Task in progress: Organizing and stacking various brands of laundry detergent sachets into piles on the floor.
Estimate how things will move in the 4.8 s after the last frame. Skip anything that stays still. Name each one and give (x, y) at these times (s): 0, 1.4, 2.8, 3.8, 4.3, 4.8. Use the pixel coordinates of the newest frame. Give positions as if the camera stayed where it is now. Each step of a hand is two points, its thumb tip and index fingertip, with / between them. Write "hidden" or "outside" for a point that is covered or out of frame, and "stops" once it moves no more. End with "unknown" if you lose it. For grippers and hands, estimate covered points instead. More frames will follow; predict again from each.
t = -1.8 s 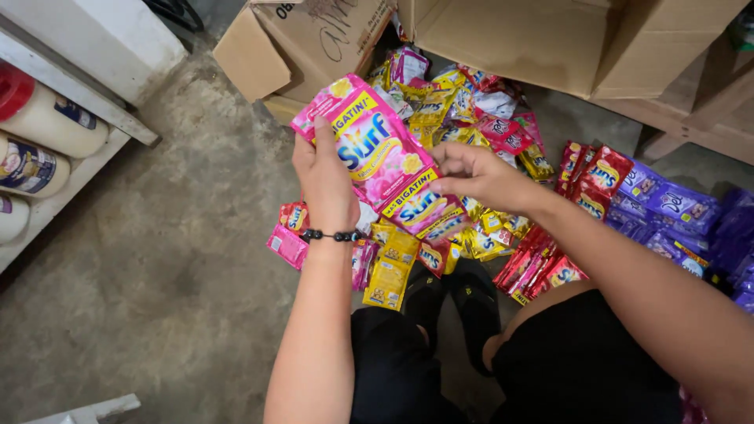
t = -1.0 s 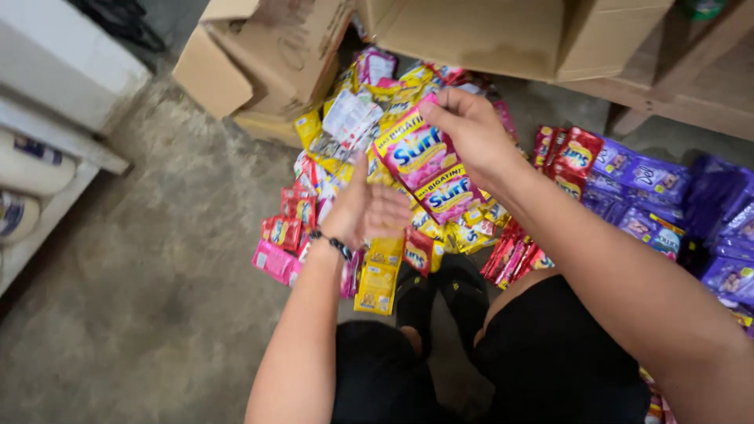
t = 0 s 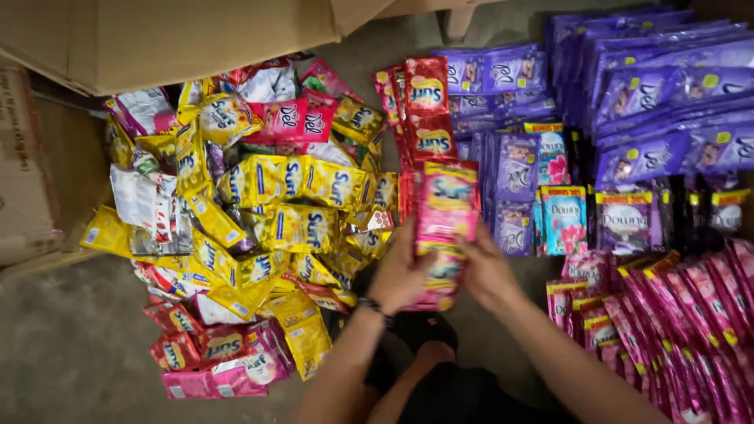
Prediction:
pink Surf sachet strip: (444, 233) (432, 110) (431, 114) (412, 104) stops
left hand: (436, 253)/(426, 212) (442, 181)/(428, 154) (440, 185)/(422, 170) unknown
right hand: (455, 237)/(450, 218) (435, 163)/(446, 128) (446, 156)/(445, 154) (465, 393)/(445, 390) unknown

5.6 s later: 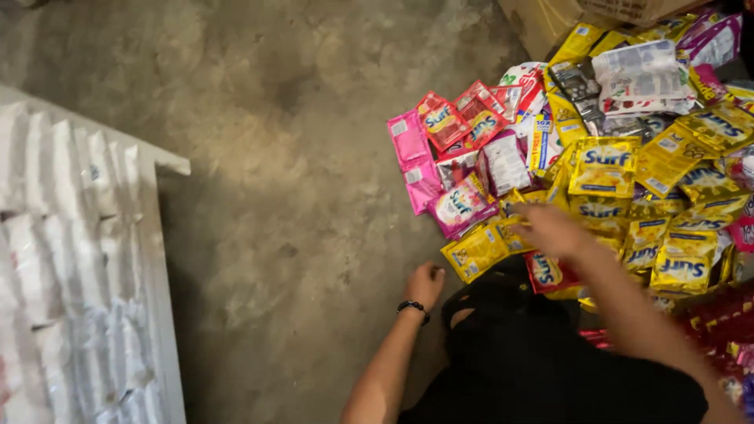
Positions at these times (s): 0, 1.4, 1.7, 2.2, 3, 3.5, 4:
red Surf sachet strip: (441, 120) (439, 124) (441, 119) (482, 157) outside outside outside
red Surf sachet strip: (459, 167) (503, 155) (506, 153) (520, 158) stops
left hand: (443, 270)/(438, 267) (438, 147)/(427, 148) (437, 145)/(428, 145) (480, 188)/(477, 180) outside outside outside
right hand: (512, 229)/(513, 213) (490, 174)/(498, 156) (491, 177)/(498, 161) (499, 161)/(508, 147) outside outside outside/(744, 369)

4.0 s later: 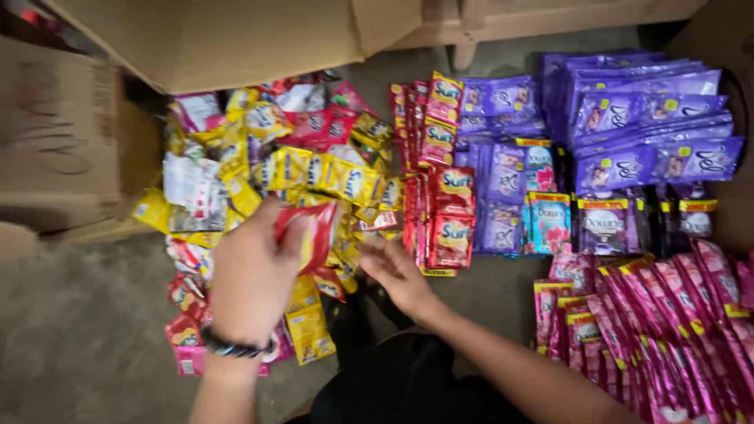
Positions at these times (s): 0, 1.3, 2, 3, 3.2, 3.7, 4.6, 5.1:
red Surf sachet strip: (306, 236) (452, 230) (376, 281) stops
red Surf sachet strip: (210, 313) (210, 313) (210, 313) (229, 339) (243, 335) (275, 345) (249, 266) (110, 321)
left hand: (305, 222)/(293, 221) (427, 275)/(421, 259) (215, 338)/(219, 334) (232, 318)/(243, 314) (259, 326)/(255, 328) (254, 348)/(231, 351) (174, 355)/(167, 345) outside
right hand: (366, 257)/(357, 250) (450, 249)/(451, 223) (222, 303)/(214, 299) (238, 313)/(233, 310) (251, 343)/(246, 342) (251, 323)/(261, 335) (302, 206)/(290, 209) (240, 276)/(243, 264)

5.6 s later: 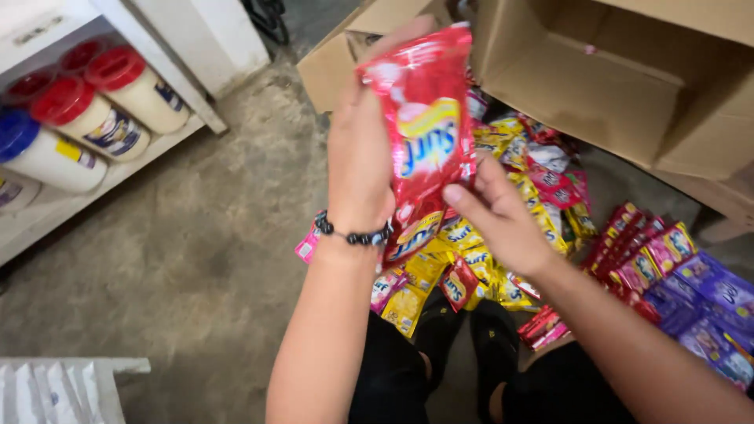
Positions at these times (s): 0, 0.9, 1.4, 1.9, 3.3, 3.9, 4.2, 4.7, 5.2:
red Surf sachet strip: (426, 141) (447, 206) (470, 181) (431, 184) (616, 416) (631, 383) (599, 375) stops
left hand: (387, 78)/(417, 35) (430, 177)/(434, 189) (411, 175)/(439, 218) (418, 172)/(419, 152) (613, 412)/(617, 369) (584, 373)/(589, 351) (509, 245)/(505, 221) (326, 273)/(329, 271) (333, 272)/(326, 266)
right hand: (448, 190)/(443, 154) (479, 169)/(459, 183) (492, 162)/(486, 154) (478, 203)/(467, 196) (643, 419)/(646, 415) (605, 402)/(636, 385) (532, 301)/(543, 273) (379, 251)/(376, 247) (359, 244)/(356, 229)

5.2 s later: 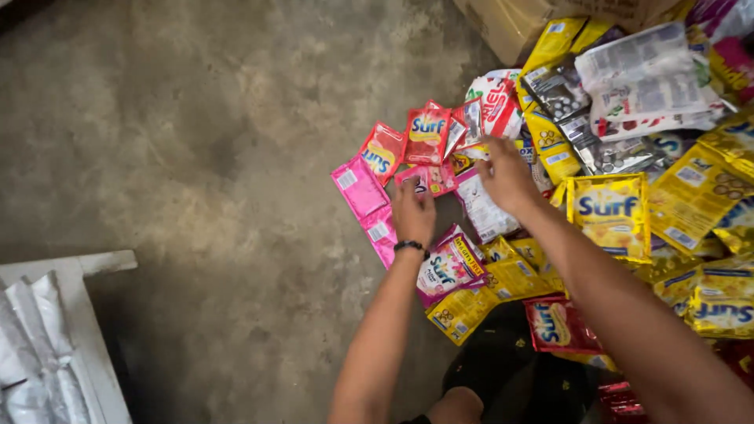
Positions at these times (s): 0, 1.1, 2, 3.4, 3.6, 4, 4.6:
pair of red Surf sachets: (428, 133) (459, 165) (621, 257) hidden outside outside outside
left hand: (424, 191)/(415, 179) (465, 163)/(428, 160) (572, 191)/(593, 184) unknown
right hand: (478, 167)/(481, 141) (485, 171)/(486, 166) (688, 388)/(682, 351) unknown

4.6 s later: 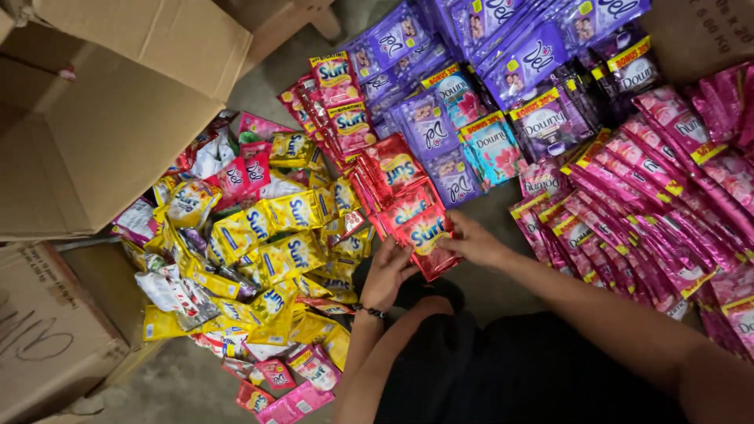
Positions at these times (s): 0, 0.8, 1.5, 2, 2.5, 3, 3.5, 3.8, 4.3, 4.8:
pair of red Surf sachets: (421, 233) (466, 273) (452, 233) (448, 238) (449, 218) (457, 221) (454, 220) (462, 220) (452, 231) hidden
left hand: (408, 248)/(410, 234) (434, 266)/(440, 249) (424, 255)/(430, 250) (428, 262)/(432, 248) (424, 251)/(431, 238) (424, 252)/(430, 249) (425, 254)/(426, 254) (429, 254)/(429, 252) (405, 272)/(405, 269) (169, 368)/(164, 358)
right hand: (439, 242)/(438, 225) (475, 278)/(475, 273) (464, 246)/(457, 244) (459, 253)/(459, 251) (457, 238)/(456, 240) (478, 243)/(471, 242) (472, 233)/(473, 237) (472, 233)/(472, 244) (438, 278)/(435, 275) (312, 305)/(307, 294)

